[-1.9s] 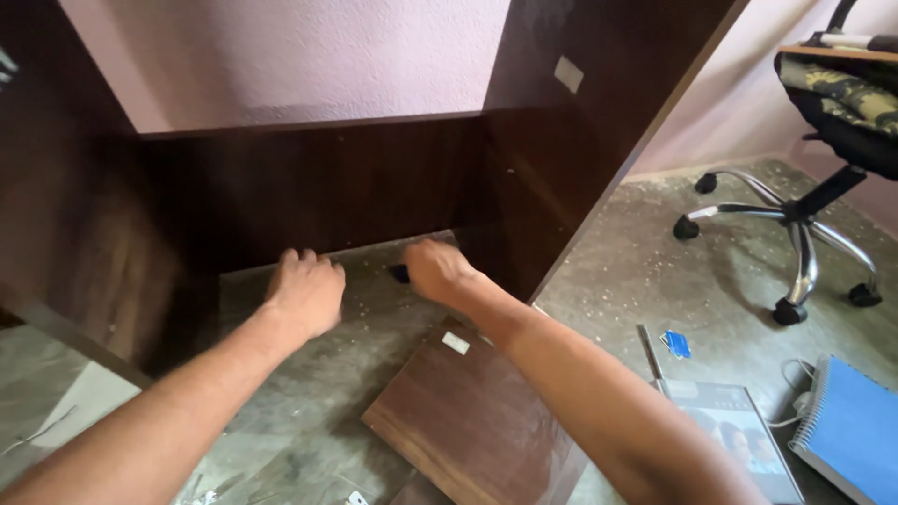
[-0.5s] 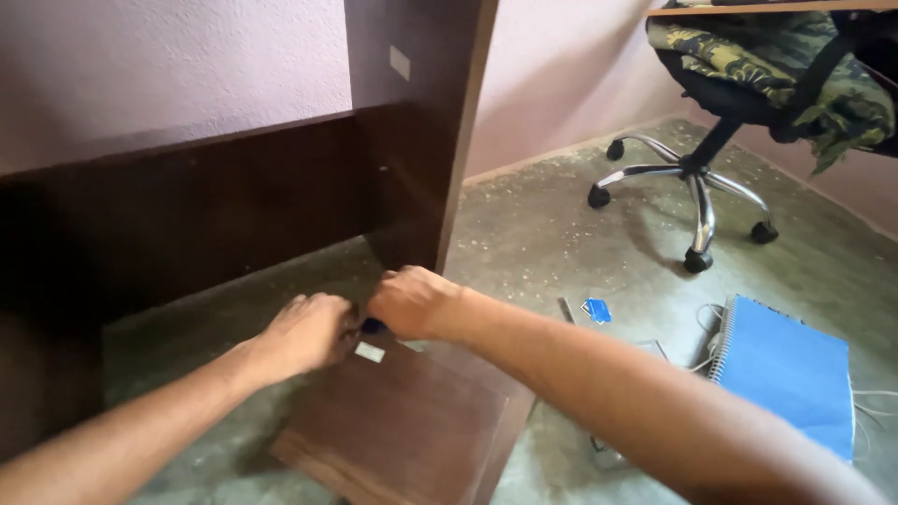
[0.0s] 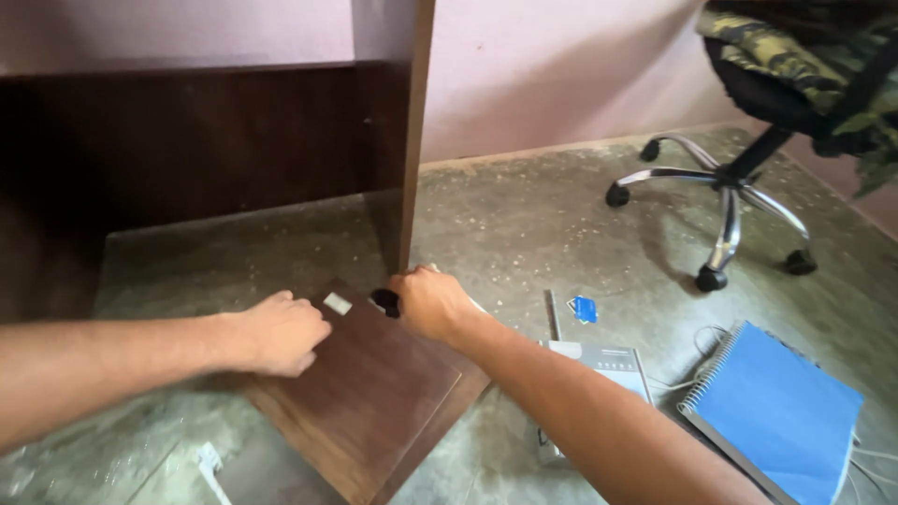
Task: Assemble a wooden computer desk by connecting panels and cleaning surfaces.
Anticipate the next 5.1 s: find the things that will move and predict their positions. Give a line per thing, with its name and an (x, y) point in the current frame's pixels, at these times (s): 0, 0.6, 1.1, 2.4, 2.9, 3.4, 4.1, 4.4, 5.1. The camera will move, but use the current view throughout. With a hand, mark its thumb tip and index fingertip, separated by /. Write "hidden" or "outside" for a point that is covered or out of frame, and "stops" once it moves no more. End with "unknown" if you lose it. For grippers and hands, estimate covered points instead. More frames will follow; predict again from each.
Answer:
black cleaning cloth: (386, 302) (336, 355) (89, 382) outside outside outside outside outside outside
left hand: (301, 356)/(301, 344) (236, 421)/(238, 404) (72, 466)/(75, 444) outside outside outside outside outside unknown
right hand: (401, 306)/(400, 300) (346, 353)/(346, 349) (98, 362)/(112, 358) outside outside outside outside outside outside

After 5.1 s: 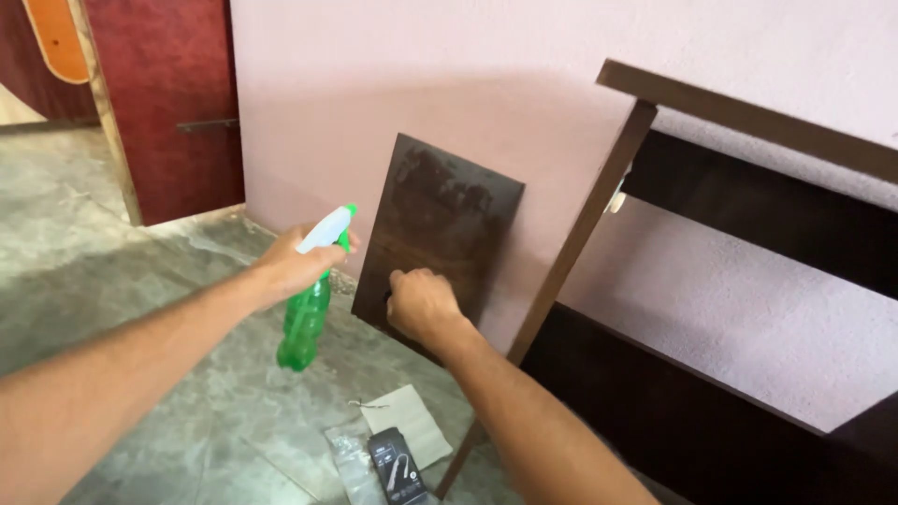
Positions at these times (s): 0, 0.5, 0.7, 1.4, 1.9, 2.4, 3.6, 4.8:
black cleaning cloth: (389, 304) (392, 245) (394, 216) (402, 84) (406, 23) (376, 118) (379, 338) (377, 347)
green spray bottle: (310, 297) (341, 237) (348, 202) (316, 120) (307, 84) (307, 108) (297, 284) (297, 179)
left hand: (341, 254)/(352, 248) (371, 217)/(387, 208) (378, 191)/(400, 184) (369, 111)/(390, 110) (374, 63)/(378, 77) (381, 92)/(390, 98) (367, 294)/(366, 304) (349, 207)/(355, 213)
right hand: (394, 301)/(402, 296) (421, 258)/(426, 251) (431, 224)/(437, 220) (406, 78)/(424, 79) (416, 0)/outside (394, 85)/(447, 66) (411, 305)/(428, 319) (410, 310)/(425, 328)

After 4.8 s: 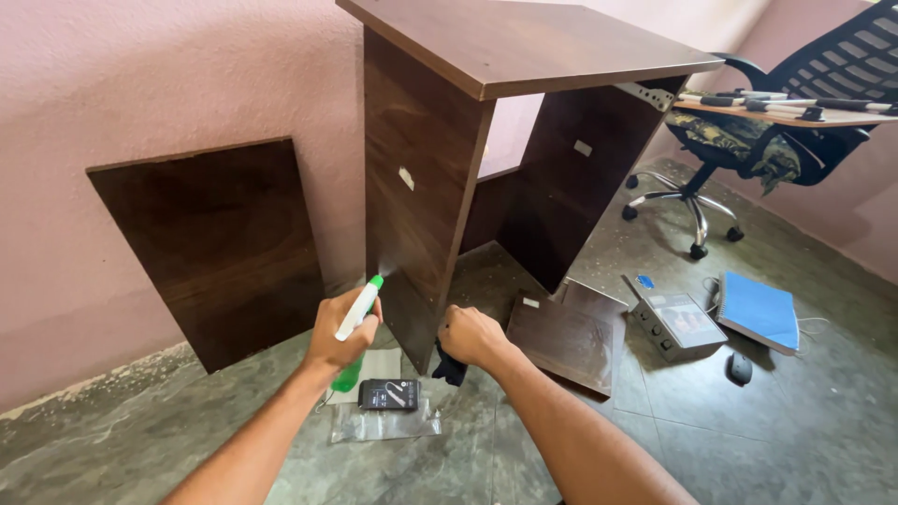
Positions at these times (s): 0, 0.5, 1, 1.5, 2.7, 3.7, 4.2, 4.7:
black cleaning cloth: (449, 365) (442, 381) (391, 368) (333, 369) (320, 374) (330, 302) (315, 182) (286, 117)
green spray bottle: (352, 344) (333, 404) (304, 398) (248, 410) (215, 419) (195, 429) stops
left hand: (369, 319)/(376, 318) (369, 368)/(375, 362) (328, 374)/(309, 374) (277, 391)/(263, 383) (227, 411)/(201, 388) (343, 310)/(331, 285) (317, 188)/(301, 163) (284, 108)/(267, 90)
right hand: (445, 329)/(454, 327) (437, 347)/(441, 349) (391, 340)/(395, 338) (342, 357)/(345, 347) (327, 364)/(326, 357) (346, 296)/(345, 287) (420, 123)/(414, 67) (455, 45)/(458, 22)

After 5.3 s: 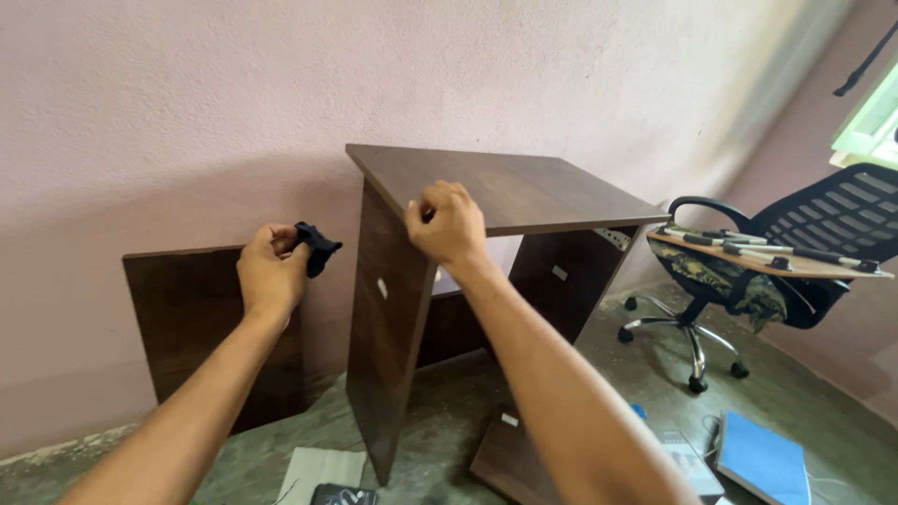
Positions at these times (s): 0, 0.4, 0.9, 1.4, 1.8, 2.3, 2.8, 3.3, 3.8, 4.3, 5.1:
black cleaning cloth: (316, 247) (334, 227) (339, 215) (347, 178) (353, 178) (379, 220) (398, 255) (390, 286) (378, 227) (368, 191) (385, 256)
left hand: (306, 243)/(297, 232) (324, 224)/(314, 211) (335, 213)/(322, 213) (355, 181)/(343, 170) (366, 182)/(340, 164) (395, 230)/(371, 199) (415, 283)/(399, 244) (409, 311)/(395, 274) (408, 264)/(395, 229) (378, 195)/(359, 173) (395, 270)/(381, 239)
right hand: (412, 205)/(428, 219) (419, 203)/(430, 219) (415, 206)/(418, 207) (396, 209)/(385, 195) (399, 212)/(389, 196) (400, 213)/(392, 202) (404, 243)/(398, 218) (416, 242)/(414, 216) (388, 217)/(397, 201) stops

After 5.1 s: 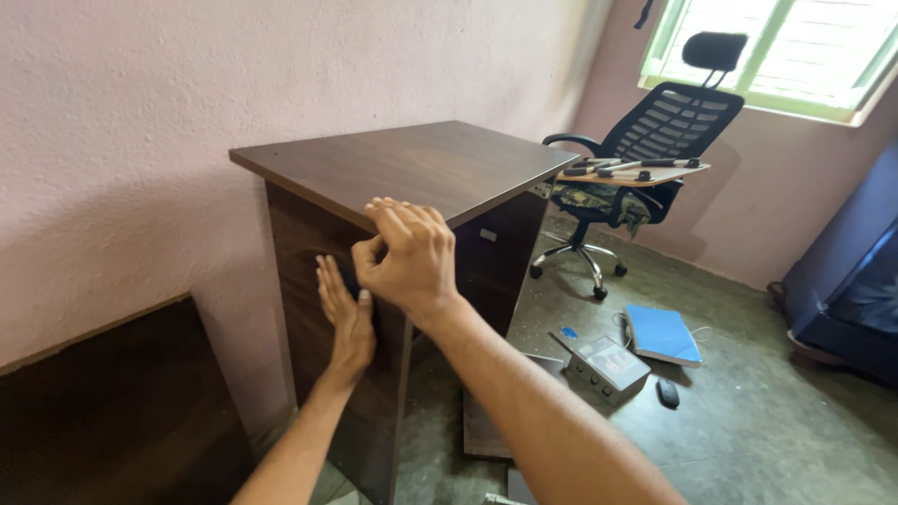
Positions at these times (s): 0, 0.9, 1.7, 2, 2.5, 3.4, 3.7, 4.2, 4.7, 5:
black cleaning cloth: (345, 276) (311, 268) (407, 327) (415, 350) (409, 376) (288, 250) (298, 279) (390, 318) (395, 334) (385, 388)
left hand: (366, 290)/(330, 258) (325, 272)/(292, 253) (423, 336)/(387, 298) (429, 353)/(394, 324) (421, 377)/(381, 344) (295, 248)/(270, 237) (310, 280)/(279, 268) (405, 329)/(365, 293) (413, 348)/(377, 313) (405, 400)/(365, 373)
right hand: (381, 236)/(372, 208) (380, 238)/(367, 219) (439, 362)/(423, 353) (443, 373)/(427, 372) (438, 358)/(423, 347) (406, 321)/(416, 317) (403, 325)/(413, 321) (437, 323)/(418, 322) (452, 350)/(421, 342) (434, 366)/(409, 369)

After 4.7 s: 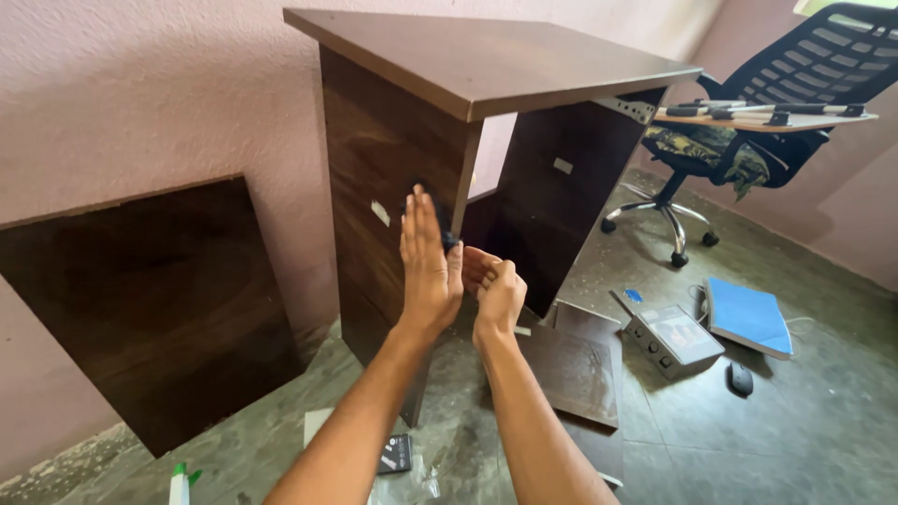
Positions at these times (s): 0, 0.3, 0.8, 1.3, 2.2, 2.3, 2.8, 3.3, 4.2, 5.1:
black cleaning cloth: (441, 224) (424, 287) (418, 262) (360, 191) (330, 168) (330, 181) (347, 271) (411, 285) (434, 366) (427, 330)
left hand: (459, 244)/(424, 196) (443, 303)/(405, 268) (411, 249)/(385, 210) (370, 196)/(346, 168) (337, 175)/(316, 159) (339, 186)/(318, 168) (352, 266)/(336, 257) (421, 299)/(393, 263) (456, 366)/(403, 343) (440, 341)/(417, 318)
right hand: (503, 261)/(469, 248) (480, 276)/(452, 275) (433, 267)/(452, 296) (415, 272)/(447, 296) (419, 278)/(452, 302) (421, 280)/(451, 304) (434, 295)/(446, 291) (463, 318)/(453, 308) (499, 359)/(481, 350) (482, 347)/(469, 342)

